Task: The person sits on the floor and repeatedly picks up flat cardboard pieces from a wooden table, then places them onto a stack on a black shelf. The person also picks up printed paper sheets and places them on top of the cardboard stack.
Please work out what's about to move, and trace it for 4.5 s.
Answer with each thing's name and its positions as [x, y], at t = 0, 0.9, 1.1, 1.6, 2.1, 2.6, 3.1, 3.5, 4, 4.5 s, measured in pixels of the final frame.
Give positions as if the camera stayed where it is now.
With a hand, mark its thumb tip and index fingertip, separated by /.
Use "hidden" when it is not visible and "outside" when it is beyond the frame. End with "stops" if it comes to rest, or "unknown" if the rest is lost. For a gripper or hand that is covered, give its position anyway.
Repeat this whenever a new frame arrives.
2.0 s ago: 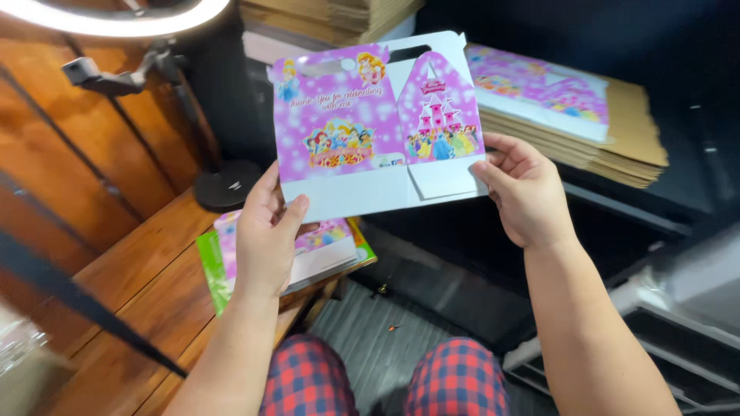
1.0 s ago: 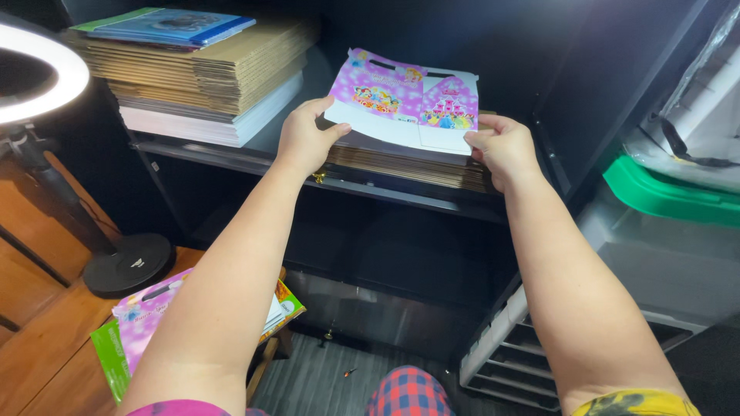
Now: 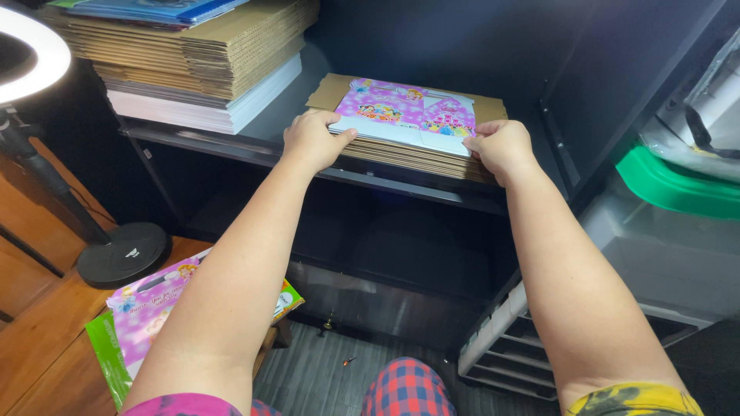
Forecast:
pink princess-print flat gift box: [150, 306] [150, 306] [150, 306] [150, 306] [154, 328] [131, 330] [115, 337] [104, 340] stops
left hand: [358, 136]/[342, 121] [350, 129]/[331, 105] [324, 153]/[310, 133] [175, 320]/[165, 313] [150, 366]/[123, 360] [150, 367]/[118, 356] [149, 366]/[117, 353] [147, 366]/[114, 352] [137, 366]/[107, 355] [141, 370]/[103, 357]
right hand: [461, 144]/[475, 131] [466, 127]/[484, 114] [449, 138]/[457, 122] [329, 244]/[328, 234] [259, 309]/[272, 281] [255, 313]/[269, 280] [254, 312]/[268, 277] [252, 314]/[266, 277] [245, 314]/[256, 278] [246, 315]/[256, 279]

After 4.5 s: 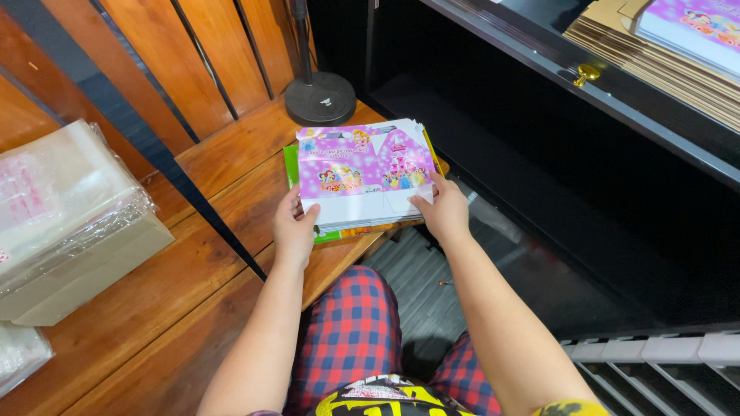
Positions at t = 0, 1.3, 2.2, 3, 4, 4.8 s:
pink princess-print flat gift box: [364, 173] outside outside outside [727, 46] [710, 39]
left hand: [325, 205]/[301, 181] [588, 132]/[575, 31] [714, 50]/outside [693, 58]/[670, 14] [700, 61]/[665, 24] [445, 137]/[437, 119]
right hand: [411, 201]/[431, 172] outside outside outside outside [647, 144]/[660, 130]

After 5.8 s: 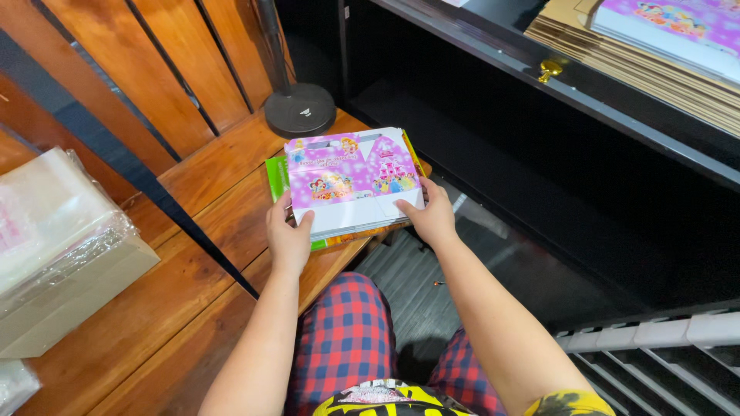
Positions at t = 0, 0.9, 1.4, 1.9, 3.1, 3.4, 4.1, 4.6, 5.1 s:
pink princess-print flat gift box: [353, 183] [347, 180] [347, 178] [350, 178] [545, 60] [682, 10] outside [711, 17] [694, 26]
left hand: [314, 216]/[288, 194] [310, 208]/[287, 190] [309, 206]/[286, 187] [310, 203]/[288, 185] [434, 145]/[397, 77] [543, 100]/[506, 25] [680, 13]/outside [651, 35]/outside [641, 42]/[612, 9]
right hand: [396, 206]/[423, 182] [394, 205]/[420, 181] [393, 205]/[420, 181] [392, 205]/[418, 182] [664, 151]/[682, 106] outside outside outside outside

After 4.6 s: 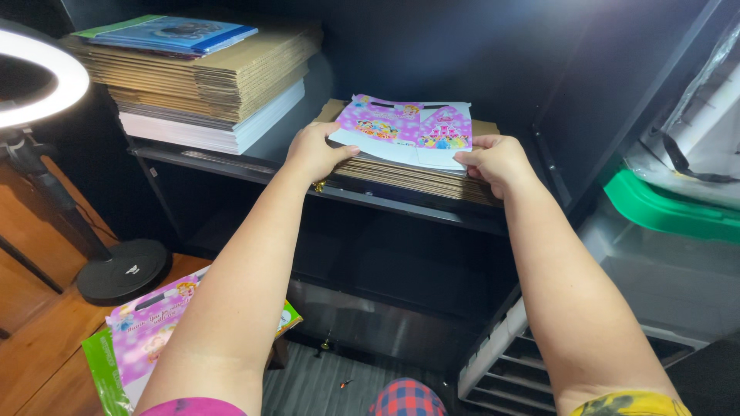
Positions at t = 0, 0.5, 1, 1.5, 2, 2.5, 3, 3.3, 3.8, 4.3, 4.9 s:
pink princess-print flat gift box: [405, 132] [403, 136] [404, 138] [386, 136] stops
pink princess-print flat gift box: [150, 326] [150, 326] [150, 326] [150, 326] [150, 326] [161, 340] [145, 340] [141, 340] [133, 341] [129, 345] [102, 328]
left hand: [364, 154]/[341, 126] [363, 158]/[342, 140] [364, 159]/[343, 144] [315, 188]/[290, 165] [169, 342]/[146, 333] [158, 379]/[122, 369] [157, 381]/[116, 371] [158, 382]/[120, 371] [153, 381]/[118, 370] [136, 379]/[105, 367] [120, 383]/[84, 362]
right hand: [451, 161]/[465, 145] [455, 168]/[467, 158] [457, 168]/[468, 160] [429, 159]/[431, 143] [324, 260]/[322, 250] [261, 317]/[274, 293] [247, 331]/[271, 293] [248, 331]/[271, 294] [246, 332]/[264, 290] [257, 320]/[262, 294] [275, 303]/[275, 272]

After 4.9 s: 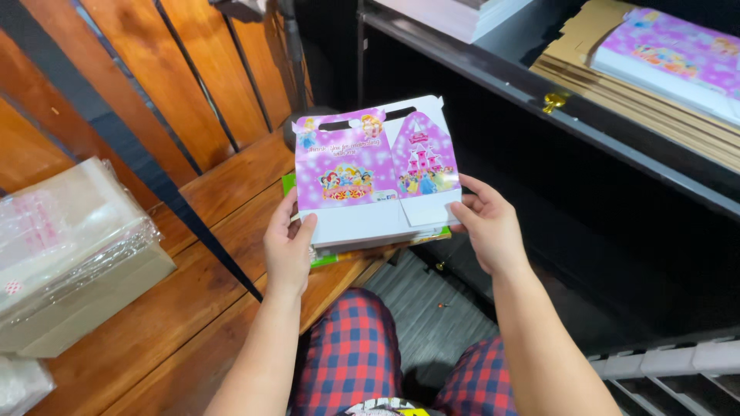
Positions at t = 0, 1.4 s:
pink princess-print flat gift box: [377, 173] outside
left hand: [317, 222]/[297, 195] [686, 60]/[653, 2]
right hand: [451, 212]/[459, 183] outside

